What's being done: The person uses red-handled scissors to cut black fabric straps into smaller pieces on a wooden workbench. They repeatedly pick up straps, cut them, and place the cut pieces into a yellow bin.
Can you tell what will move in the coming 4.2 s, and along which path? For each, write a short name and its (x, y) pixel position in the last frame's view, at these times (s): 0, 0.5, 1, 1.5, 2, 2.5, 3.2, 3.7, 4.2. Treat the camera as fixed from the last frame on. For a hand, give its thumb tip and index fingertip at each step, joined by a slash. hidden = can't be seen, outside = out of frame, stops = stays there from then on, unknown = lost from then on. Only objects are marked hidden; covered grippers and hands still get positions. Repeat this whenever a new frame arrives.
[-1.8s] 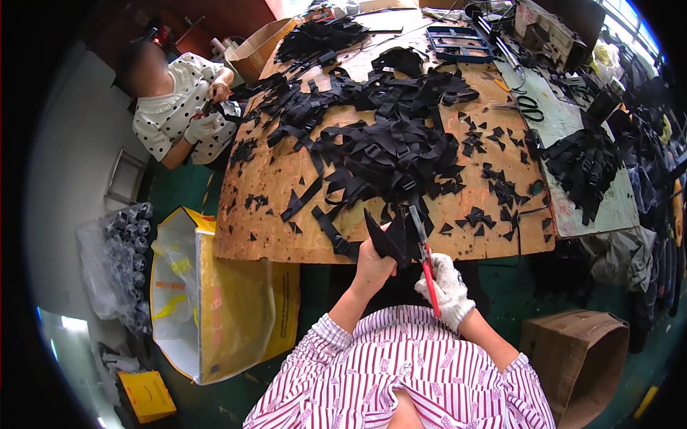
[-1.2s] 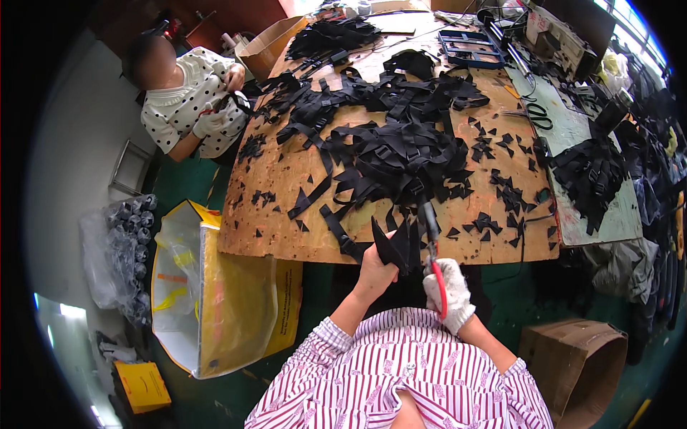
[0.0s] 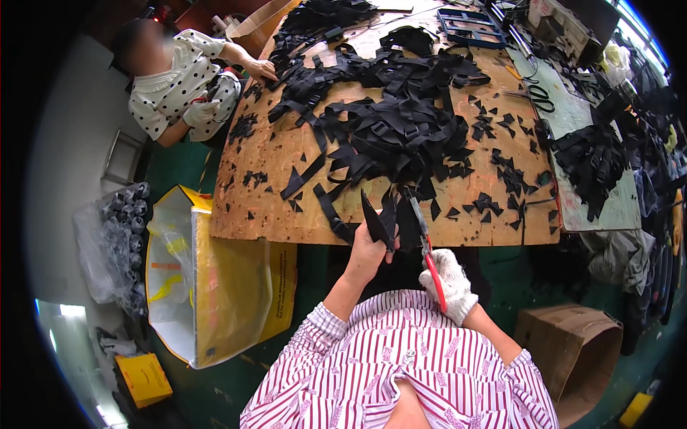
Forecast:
red-handled scissors: (427, 249) (428, 247) (429, 246) (432, 246) (438, 246) (448, 234) (459, 233) (450, 240) (452, 238)
bunch of black fabric straps: (384, 220) (386, 220) (384, 222) (395, 228) (402, 229) (384, 225) (229, 221) (279, 204) (333, 151)
left hand: (392, 235)/(393, 222) (396, 236)/(394, 224) (394, 233)/(394, 230) (400, 238)/(398, 225) (401, 248)/(401, 220) (383, 238)/(383, 223) (197, 205)/(202, 197) (283, 217)/(269, 183) (339, 161)/(336, 150)
right hand: (419, 276)/(428, 260) (418, 275)/(430, 258) (427, 276)/(427, 260) (423, 273)/(428, 256) (429, 267)/(433, 254) (440, 260)/(440, 252) (464, 250)/(449, 246) (449, 254)/(444, 252) (443, 263)/(444, 251)

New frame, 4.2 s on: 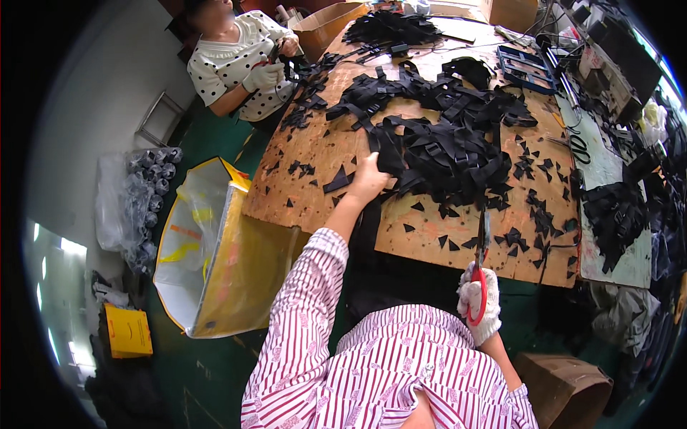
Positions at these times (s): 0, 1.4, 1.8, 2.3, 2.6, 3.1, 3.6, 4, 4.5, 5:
red-handled scissors: (479, 264) (447, 263) (450, 264) (450, 263) (451, 261) (450, 260) (447, 258) (470, 235) (473, 234) (471, 248)
bunch of black fabric straps: (383, 161) (406, 218) (412, 221) (415, 222) (417, 229) (413, 229) (410, 230) (426, 251) (303, 231) (330, 174)
left hand: (387, 172)/(386, 160) (417, 229)/(415, 224) (423, 237)/(418, 230) (415, 239)/(419, 232) (416, 246)/(419, 241) (416, 245)/(414, 239) (415, 246)/(411, 241) (429, 268)/(433, 245) (319, 215)/(315, 215) (330, 185)/(319, 171)
right hand: (467, 285)/(469, 275) (435, 285)/(446, 269) (438, 285)/(446, 272) (439, 284)/(442, 276) (441, 277)/(443, 278) (447, 272)/(441, 276) (443, 273)/(441, 276) (445, 260)/(463, 244) (449, 256)/(465, 246) (452, 269)/(465, 260)

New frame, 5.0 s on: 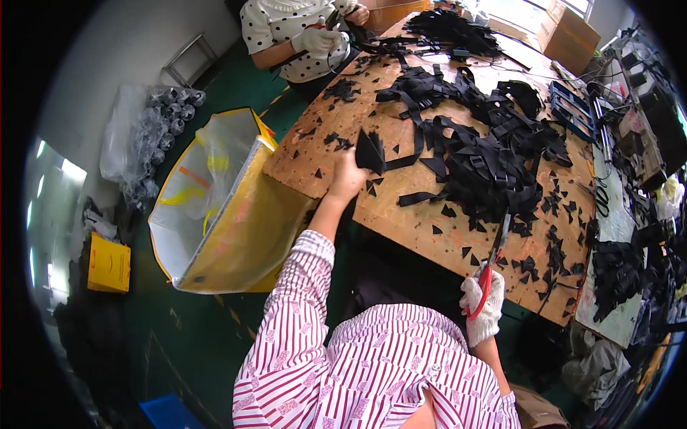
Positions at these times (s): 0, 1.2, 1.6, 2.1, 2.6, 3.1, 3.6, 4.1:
red-handled scissors: (491, 265) (486, 271) (519, 248) (503, 259) (489, 270) (465, 287) (459, 282) (457, 280)
bunch of black fabric straps: (370, 156) (373, 181) (447, 275) (441, 259) (425, 233) (427, 232) (432, 243) (431, 245)
left hand: (367, 166)/(360, 149) (371, 184)/(377, 177) (449, 280)/(452, 263) (457, 273)/(458, 274) (438, 248)/(438, 245) (440, 246)/(435, 244) (441, 255)/(436, 252) (430, 255)/(431, 251)
right hand: (469, 280)/(481, 275) (464, 286)/(474, 285) (487, 263)/(499, 250) (474, 286)/(493, 260) (467, 288)/(482, 276) (449, 316)/(466, 290) (441, 307)/(459, 290) (443, 303)/(453, 289)

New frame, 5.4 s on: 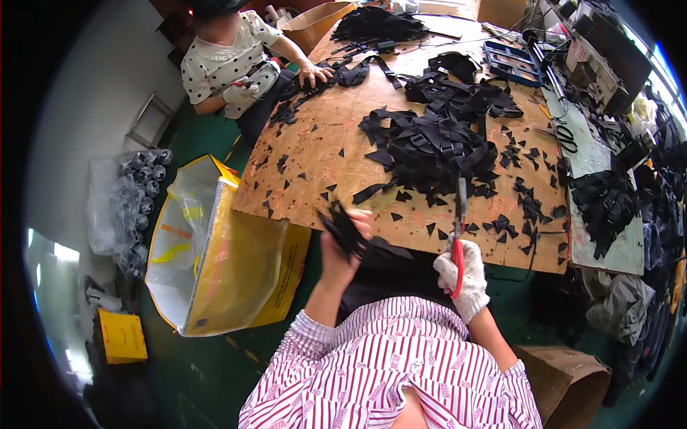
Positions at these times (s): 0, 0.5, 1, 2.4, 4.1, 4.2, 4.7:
red-handled scissors: (458, 238) (469, 243) (484, 249) (478, 225) (438, 260) (437, 259) (443, 263)
bunch of black fabric straps: (348, 232) (383, 128) (428, 139) (414, 245) (406, 224) (405, 224) (415, 231)
left hand: (352, 220)/(359, 218) (393, 138)/(392, 130) (420, 138)/(422, 128) (430, 252)/(438, 228) (421, 228)/(416, 234) (420, 231)/(417, 233) (425, 235)/(418, 241)
right hand: (437, 263)/(452, 249) (449, 265)/(463, 257) (462, 266)/(475, 260) (457, 246)/(461, 234) (427, 286)/(446, 265) (427, 286)/(444, 266) (436, 284)/(442, 268)

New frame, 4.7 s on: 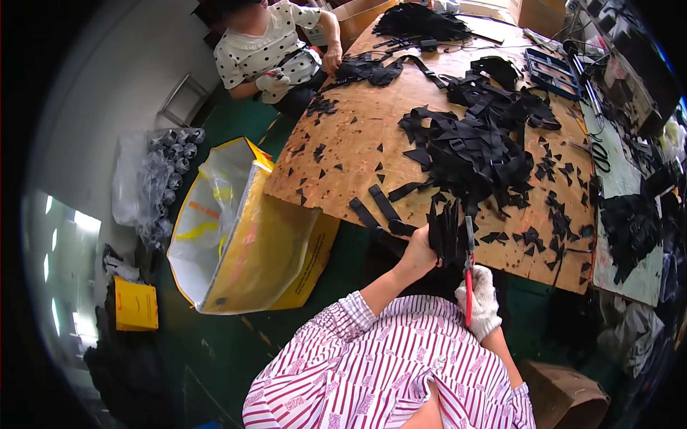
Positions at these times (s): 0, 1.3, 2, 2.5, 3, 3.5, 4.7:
red-handled scissors: (469, 268) (462, 267) (495, 247) (518, 248) (509, 255) (505, 257) (460, 245)
bunch of black fabric straps: (447, 234) (431, 230) (455, 258) (359, 196) (350, 159) (364, 149) (422, 197)
left hand: (455, 239)/(448, 244) (447, 239)/(444, 236) (463, 274)/(466, 259) (342, 159)/(347, 163) (392, 153)/(405, 142) (403, 155)/(417, 149) (440, 209)/(433, 213)
right hand: (460, 289)/(467, 274) (451, 293)/(460, 279) (466, 265)/(485, 252) (491, 260)/(505, 254) (486, 269)/(499, 264) (482, 270)/(496, 267) (444, 278)/(471, 248)

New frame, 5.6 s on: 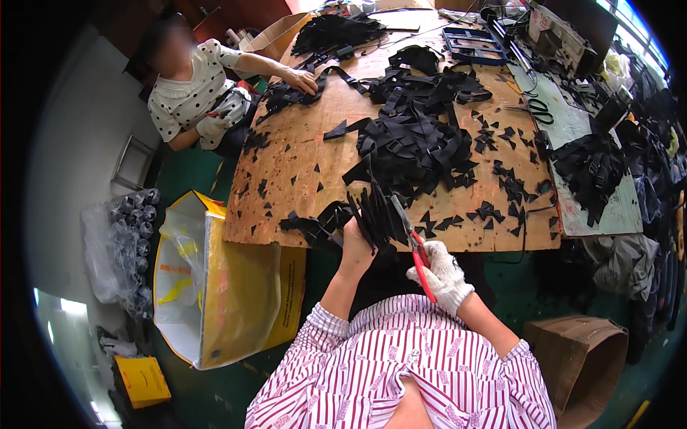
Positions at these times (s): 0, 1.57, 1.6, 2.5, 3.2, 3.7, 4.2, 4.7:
red-handled scissors: (414, 242) (419, 251) (419, 251) (455, 222) (490, 236) (515, 244) (550, 256) (562, 267)
bunch of black fabric straps: (374, 217) (376, 226) (376, 226) (349, 213) (252, 154) (290, 95) (476, 76) (598, 92)
left hand: (384, 222)/(383, 223) (383, 226)/(384, 230) (384, 227)/(385, 231) (353, 205)/(345, 191) (228, 108)/(235, 103) (297, 53)/(294, 46) (496, 10)/(473, 11) (618, 72)/(608, 67)
right hand: (408, 273)/(423, 253) (415, 279)/(421, 261) (414, 279)/(421, 261) (429, 245)/(444, 230) (469, 254)/(483, 244) (491, 255)/(505, 248) (528, 255)/(537, 260) (545, 261)/(552, 265)

